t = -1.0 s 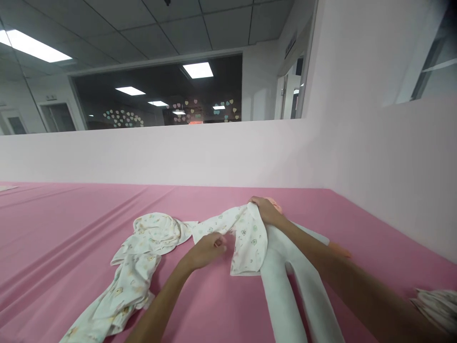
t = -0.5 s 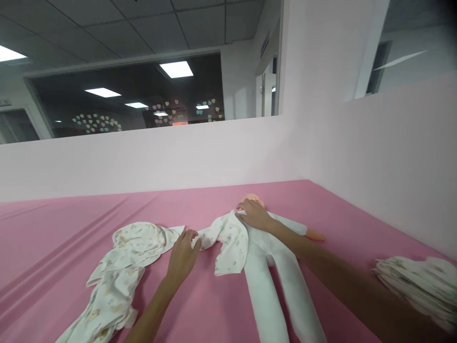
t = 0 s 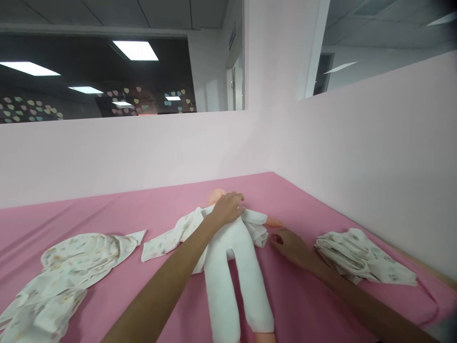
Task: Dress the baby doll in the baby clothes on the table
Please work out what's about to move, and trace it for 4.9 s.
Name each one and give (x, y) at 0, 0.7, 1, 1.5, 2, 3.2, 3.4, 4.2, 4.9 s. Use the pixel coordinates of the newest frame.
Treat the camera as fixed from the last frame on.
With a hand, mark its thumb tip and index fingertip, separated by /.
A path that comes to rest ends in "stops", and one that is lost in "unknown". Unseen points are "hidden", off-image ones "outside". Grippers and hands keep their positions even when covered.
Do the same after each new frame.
baby doll with white cloth body: (227, 236) (221, 242) (218, 244) (221, 243) (218, 239) (222, 245) (220, 251) stops
white patterned baby shirt: (194, 229) (251, 232) (248, 234) (247, 235) (246, 237) (241, 231) (237, 233) (212, 240) (213, 240)
left hand: (242, 209)/(243, 205) (253, 219)/(245, 213) (251, 219)/(243, 215) (260, 219)/(255, 210) (265, 218)/(256, 218) (240, 219)/(238, 216) (202, 229)/(198, 225) (205, 223)/(202, 230) (202, 217)/(202, 216)
right hand: (272, 238)/(276, 245) (307, 210)/(302, 210) (304, 212)/(299, 213) unknown

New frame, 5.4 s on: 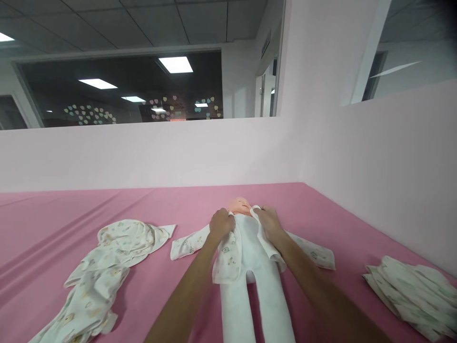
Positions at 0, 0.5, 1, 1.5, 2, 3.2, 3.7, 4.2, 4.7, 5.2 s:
white patterned baby shirt: (238, 242) (239, 239) (242, 239) (242, 240) (244, 240) (246, 239) (245, 236) (244, 236) (246, 234) (247, 233)
left hand: (231, 216)/(230, 220) (235, 213)/(235, 213) (236, 213)/(238, 217) (237, 216)/(239, 218) (240, 217)/(242, 220) (241, 224)/(240, 222) (235, 233)/(232, 237) (234, 227)/(238, 228) (240, 230)/(242, 237) (240, 235)/(244, 238)

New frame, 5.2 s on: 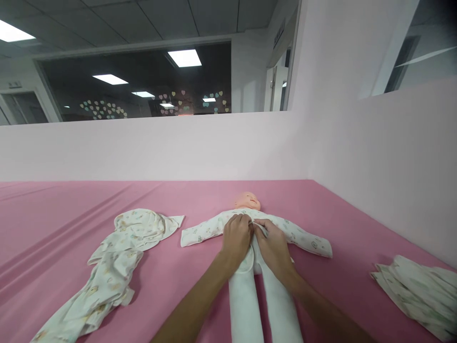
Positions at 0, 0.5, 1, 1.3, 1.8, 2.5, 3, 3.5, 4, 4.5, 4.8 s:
left hand: (246, 226)/(250, 229) (249, 221)/(250, 229) (249, 220)/(250, 226) (250, 222)/(252, 222) (246, 244)/(250, 247) (251, 242)/(256, 246) (252, 244)/(256, 250) (251, 245)/(256, 248) (255, 239)/(259, 244) (253, 235)/(256, 244) (251, 235)/(255, 234)
right hand: (257, 225)/(252, 223) (259, 230)/(247, 221) (257, 231)/(251, 220) (258, 232)/(250, 224) (270, 246)/(267, 250) (268, 243)/(264, 242) (266, 245)/(261, 239) (266, 251)/(255, 245) (266, 254)/(252, 246) (265, 255)/(257, 239) (264, 256)/(254, 239)

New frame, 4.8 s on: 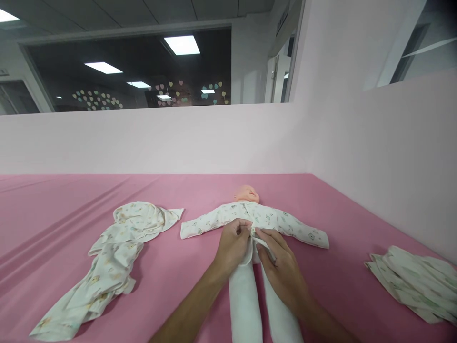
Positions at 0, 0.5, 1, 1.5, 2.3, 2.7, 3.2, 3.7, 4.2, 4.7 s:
white patterned baby shirt: (252, 218) (252, 217) (253, 218) (249, 208) stops
white patterned baby pants: (416, 282) (416, 282) (416, 282) (416, 282) (416, 282) (426, 278) (339, 242) (291, 248) (322, 215) (301, 276)
left hand: (250, 227)/(254, 226) (254, 239)/(255, 231) (229, 243)/(236, 243) (226, 200)/(223, 204) (223, 236)/(228, 226) (215, 228)/(219, 225) (280, 236)/(270, 225) (279, 227)/(277, 236) (258, 159)/(246, 171) (304, 173)/(294, 179)
right hand: (263, 247)/(253, 230) (269, 248)/(263, 232) (276, 245)/(283, 259) (273, 200)/(273, 205) (294, 223)/(293, 223) (382, 272)/(376, 271) (366, 226)/(352, 220) (338, 224)/(321, 223) (433, 122)/(421, 143) (314, 202)/(300, 199)

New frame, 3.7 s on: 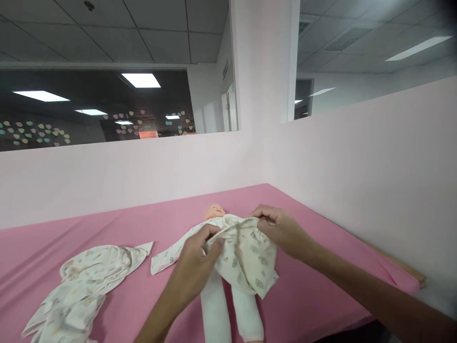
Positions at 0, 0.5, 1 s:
white patterned baby pants: (245, 252) (253, 222) (242, 270)
left hand: (222, 237)/(224, 244) (194, 197)/(192, 204) (219, 201)/(219, 205)
right hand: (260, 226)/(251, 227) (275, 166)/(271, 176) (223, 218)/(224, 216)

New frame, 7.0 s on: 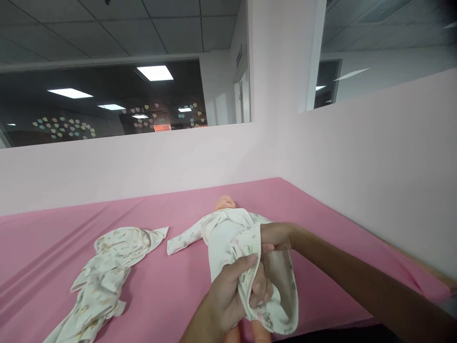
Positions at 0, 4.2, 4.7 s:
white patterned baby pants: (263, 276) outside outside
right hand: (245, 252)/(245, 257) outside outside/(227, 341)

